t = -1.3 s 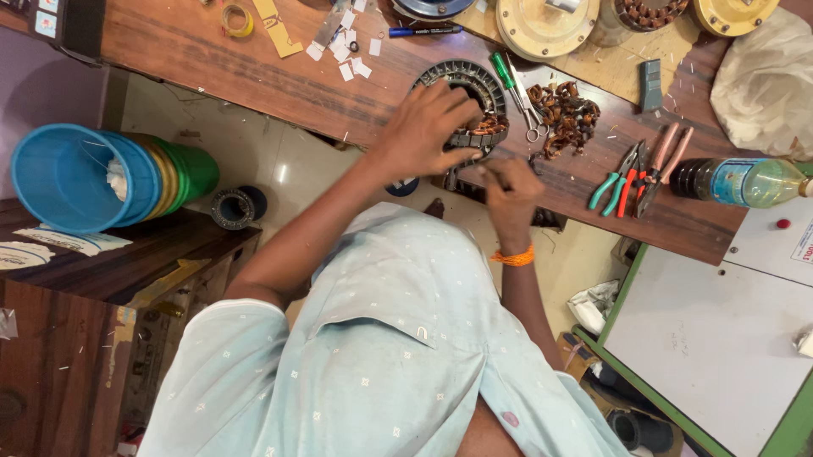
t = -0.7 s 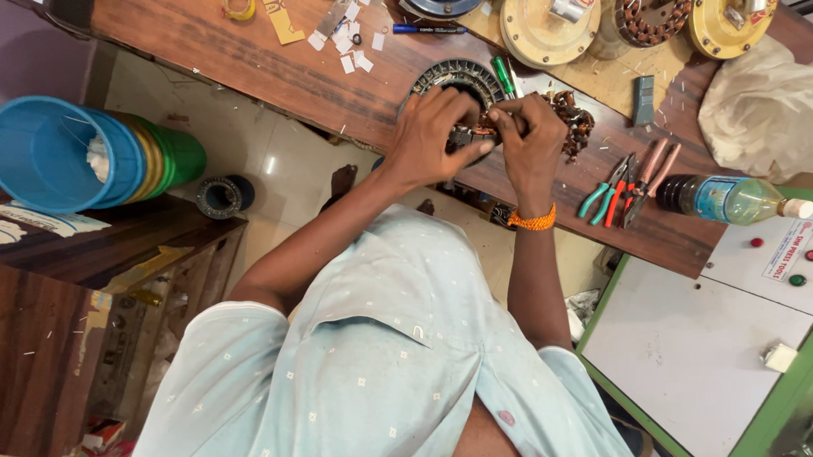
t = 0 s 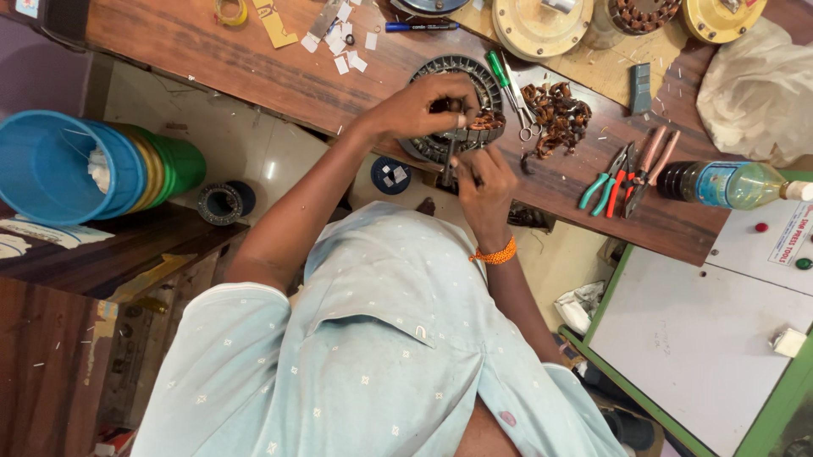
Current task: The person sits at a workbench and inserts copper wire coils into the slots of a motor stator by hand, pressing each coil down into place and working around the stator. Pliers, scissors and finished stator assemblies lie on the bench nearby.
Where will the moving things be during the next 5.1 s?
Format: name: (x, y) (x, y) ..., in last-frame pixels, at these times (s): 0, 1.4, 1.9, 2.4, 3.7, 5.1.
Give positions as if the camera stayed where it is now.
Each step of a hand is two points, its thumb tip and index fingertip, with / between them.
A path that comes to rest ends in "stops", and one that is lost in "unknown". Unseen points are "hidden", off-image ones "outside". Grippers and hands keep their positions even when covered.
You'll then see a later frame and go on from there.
left hand: (466, 126)/(469, 114) (465, 122)/(473, 114) (471, 153)/(460, 121) (472, 154)/(467, 121) (480, 160)/(474, 125) (461, 134)/(468, 132)
right hand: (456, 157)/(461, 159) (462, 146)/(471, 140) (460, 165)/(464, 163) (490, 124)/(500, 127) (490, 164)/(489, 165) (466, 157)/(475, 158)

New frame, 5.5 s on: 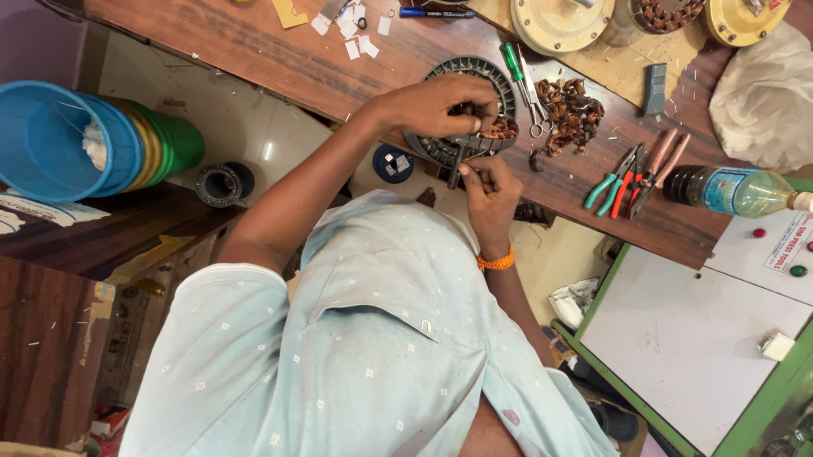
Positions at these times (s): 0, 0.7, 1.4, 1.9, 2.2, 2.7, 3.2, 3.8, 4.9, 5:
left hand: (479, 130)/(481, 120) (484, 158)/(487, 125) (475, 130)/(480, 126) (481, 142)/(482, 121) (487, 141)/(509, 124) (477, 128)/(489, 121) (469, 152)/(470, 128) (482, 148)/(488, 122) (474, 140)/(473, 117) (475, 154)/(476, 115)
right hand: (464, 167)/(470, 171) (504, 138)/(513, 140) (487, 135)/(500, 135) (476, 160)/(484, 159) (485, 148)/(488, 156) (488, 151)/(489, 157) (471, 157)/(473, 165) (514, 129)/(515, 132) (472, 159)/(472, 160) (473, 161)/(480, 168)

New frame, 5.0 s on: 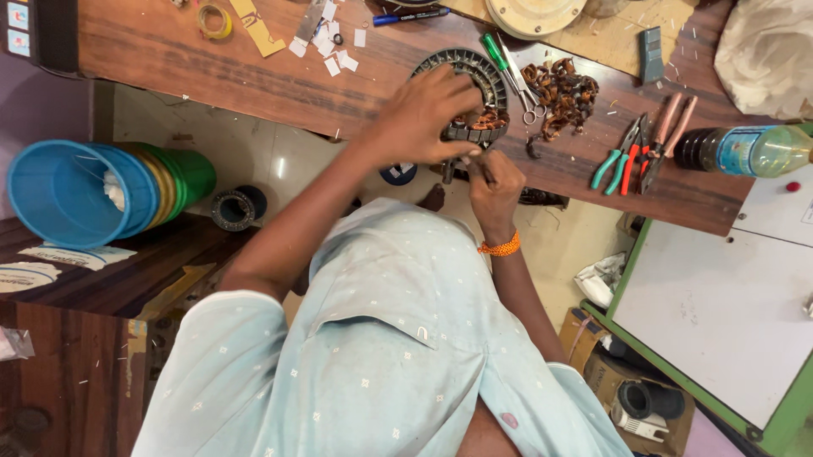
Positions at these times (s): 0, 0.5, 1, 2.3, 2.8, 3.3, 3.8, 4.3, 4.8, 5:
left hand: (469, 152)/(464, 114) (479, 146)/(473, 117) (482, 106)/(476, 72) (481, 142)/(481, 109) (483, 104)/(478, 94) (475, 132)/(472, 108) (474, 133)/(475, 105) (492, 95)/(485, 78) (474, 115)/(482, 104) (473, 118)/(476, 112)
right hand: (470, 157)/(478, 163) (502, 124)/(508, 126) (495, 82)/(504, 82) (510, 110)/(515, 110) (492, 95)/(502, 97) (466, 143)/(470, 143) (509, 123)/(516, 123) (501, 74)/(508, 74) (475, 134)/(483, 130) (470, 140)/(476, 136)

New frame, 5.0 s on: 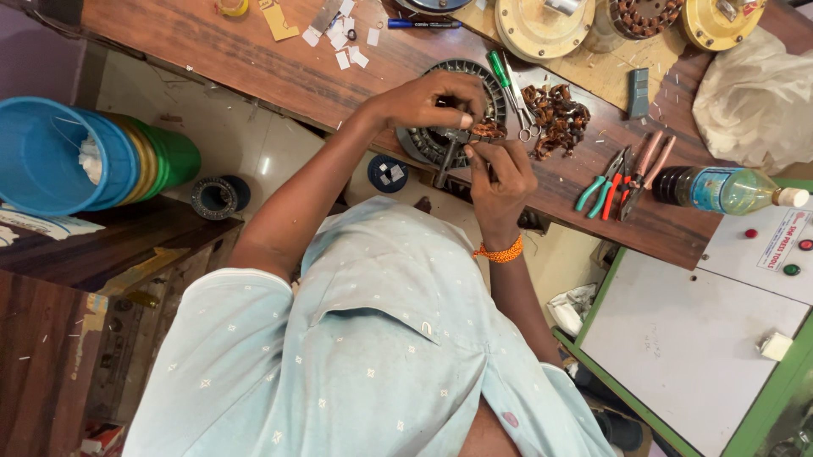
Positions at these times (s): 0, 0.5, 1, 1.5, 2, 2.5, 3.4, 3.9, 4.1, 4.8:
motor stator with shaft and copper coils: (465, 136) (469, 139) (467, 140) (465, 135) (462, 141) (462, 144) (465, 115) (468, 119) (469, 120) (476, 129)
left hand: (474, 127)/(478, 122) (470, 155)/(469, 126) (470, 155)/(468, 125) (482, 130)/(486, 117) (470, 131)/(471, 127) (467, 162)/(481, 134) (494, 105)/(494, 66) (476, 111)/(482, 109) (483, 115)/(484, 108) (483, 143)/(480, 113)
right hand: (469, 148)/(475, 144) (473, 167)/(477, 166) (505, 123)/(510, 123) (500, 116)/(510, 115) (465, 160)/(473, 155) (482, 170)/(487, 167) (499, 77)/(511, 79) (468, 133)/(478, 131) (459, 147)/(463, 145) (507, 124)/(510, 121)

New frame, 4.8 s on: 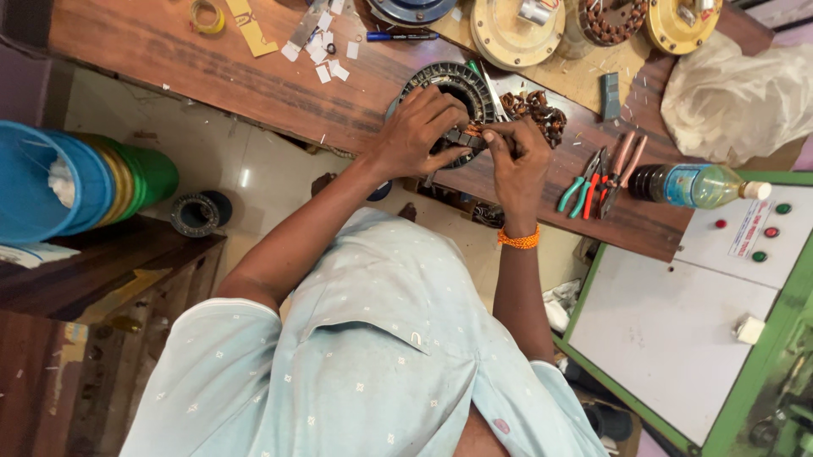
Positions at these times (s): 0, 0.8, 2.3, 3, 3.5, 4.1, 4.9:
motor stator with shaft and copper coils: (457, 137) (452, 136) (435, 116) (445, 133) (450, 137) (443, 133) (442, 146)
left hand: (465, 150)/(461, 122) (457, 150)/(453, 121) (439, 119)/(444, 113) (453, 127)/(451, 115) (454, 155)/(452, 126) (468, 119)/(461, 102) (447, 166)/(439, 132)
right hand: (488, 131)/(490, 128) (476, 127)/(483, 123) (442, 123)/(456, 117) (433, 162)/(438, 170) (479, 159)/(483, 159) (476, 108)/(483, 104) (432, 171)/(439, 171)

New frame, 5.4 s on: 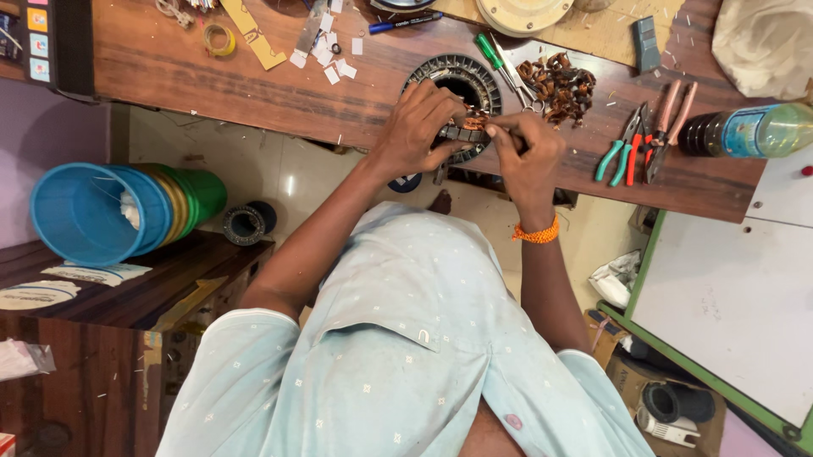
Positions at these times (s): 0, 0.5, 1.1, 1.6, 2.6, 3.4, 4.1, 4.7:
motor stator with shaft and copper coils: (462, 132) (461, 125) (461, 132) (472, 135) (466, 133) (469, 136) (470, 114) (464, 129)
left hand: (463, 146)/(460, 115) (484, 114)/(473, 104) (467, 118)/(473, 115) (475, 148)/(481, 119) (467, 121)/(471, 117) (471, 149)/(483, 121) (497, 88)/(488, 54) (476, 113)/(486, 107)
right hand: (493, 125)/(496, 123) (490, 104)/(493, 104) (456, 154)/(460, 154) (506, 150)/(511, 148) (472, 148)/(480, 147) (502, 133)/(507, 129) (499, 64)/(504, 64) (477, 137)/(484, 137)

